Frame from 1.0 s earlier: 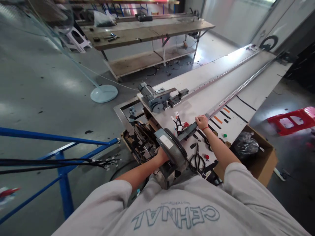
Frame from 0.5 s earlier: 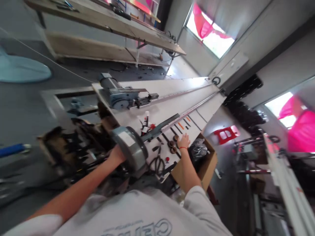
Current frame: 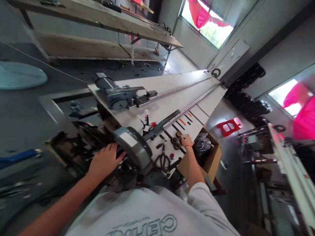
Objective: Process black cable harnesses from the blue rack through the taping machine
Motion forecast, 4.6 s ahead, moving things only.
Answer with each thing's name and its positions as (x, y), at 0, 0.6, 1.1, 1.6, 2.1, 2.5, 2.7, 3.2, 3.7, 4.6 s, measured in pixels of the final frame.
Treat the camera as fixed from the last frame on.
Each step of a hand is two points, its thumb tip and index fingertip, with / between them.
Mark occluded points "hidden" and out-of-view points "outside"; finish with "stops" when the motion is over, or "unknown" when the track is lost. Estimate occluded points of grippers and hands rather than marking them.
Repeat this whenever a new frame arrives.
black cable harness: (118, 152) (103, 168) (108, 165) (112, 163) (116, 161) (106, 167) (108, 167) (96, 175) (94, 176) (87, 185)
left hand: (123, 153)/(118, 150) (100, 175)/(98, 181) unknown
right hand: (181, 135)/(183, 136) (177, 147)/(180, 143) (180, 137)/(185, 137) (161, 156)/(161, 150) (172, 153)/(182, 158) stops

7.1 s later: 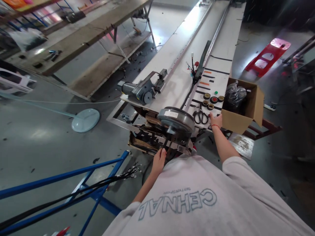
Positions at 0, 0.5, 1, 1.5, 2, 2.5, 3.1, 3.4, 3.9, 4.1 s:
black cable harness: (165, 144) (168, 141) (169, 136) (169, 134) (174, 130) (160, 124) (158, 124) (163, 134) (173, 134) (174, 132)
black scissors: (200, 115) (200, 115) (200, 115) (200, 115) (200, 115) (201, 118) (172, 133) (204, 134) (199, 118) (199, 118)
left hand: (165, 149)/(166, 155) (172, 143)/(170, 147) (168, 138)/(169, 138) (166, 131)/(169, 132) (178, 131)/(175, 133) (164, 124)/(160, 122) (161, 124)/(155, 120) (167, 128)/(170, 137) (175, 127)/(178, 131) (178, 130)/(177, 134)
right hand: (210, 113)/(219, 114) (210, 113)/(219, 114) (187, 103)/(188, 102) unknown

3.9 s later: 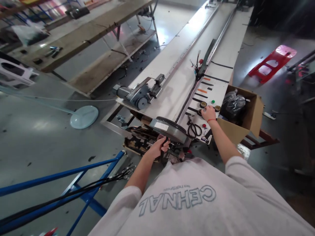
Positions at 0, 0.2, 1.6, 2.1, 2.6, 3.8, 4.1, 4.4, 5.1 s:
black cable harness: (164, 144) (165, 142) (158, 149) (155, 148) (152, 146) (154, 145) (156, 146) (156, 151) (159, 147)
left hand: (167, 137)/(169, 141) (170, 140)/(169, 144) (159, 151)/(161, 161) unknown
right hand: (202, 111)/(204, 110) (207, 103)/(211, 102) (172, 147)/(166, 144) (161, 150)/(157, 146) (159, 146)/(156, 143) (163, 145)/(160, 142) (157, 147)/(154, 138) (155, 152)/(148, 145) (205, 123)/(214, 125)

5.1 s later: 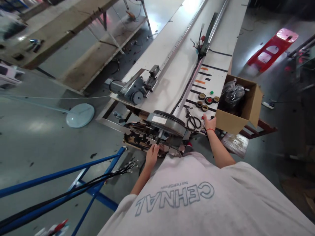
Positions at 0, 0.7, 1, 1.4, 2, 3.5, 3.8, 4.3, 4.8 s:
black cable harness: (158, 141) (157, 147) (157, 150) (162, 141) (156, 149) (158, 143) (156, 145) (159, 141) (176, 107)

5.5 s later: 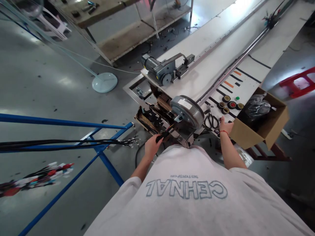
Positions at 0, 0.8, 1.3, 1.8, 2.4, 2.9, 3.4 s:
black cable harness: (209, 90) (211, 88) (215, 85) (218, 78) (220, 77) (218, 79) (217, 81)
black scissors: (210, 119) (210, 119) (210, 119) (211, 119) (213, 119) (204, 144) (209, 137)
left hand: (162, 138)/(161, 137) (171, 129)/(170, 126) (177, 126)/(176, 135) (176, 119)/(178, 125) (184, 125)/(179, 122) (173, 112)/(168, 110) (172, 113)/(168, 115)
right hand: (222, 117)/(230, 122) (222, 117)/(230, 122) (209, 100)/(208, 101) (197, 98)/(189, 106) (202, 109)/(200, 116) (204, 136)/(194, 140) (204, 130)/(203, 142)

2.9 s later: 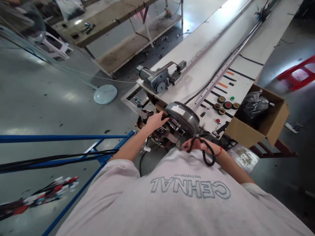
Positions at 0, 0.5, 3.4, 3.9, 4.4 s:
black cable harness: (209, 82) (208, 84) (170, 136) (138, 188) (107, 220)
black scissors: (201, 147) (206, 140) (207, 119) (207, 119) hidden
sliding clamp carriage with long dark handle: (266, 10) (266, 10) (197, 91) (198, 97) hidden
left hand: (168, 118)/(164, 116) (168, 119)/(164, 121) (167, 141)/(167, 150) (133, 178)/(146, 185) outside
right hand: (198, 140)/(190, 145) (199, 133)/(201, 145) (199, 78)/(201, 82) unknown

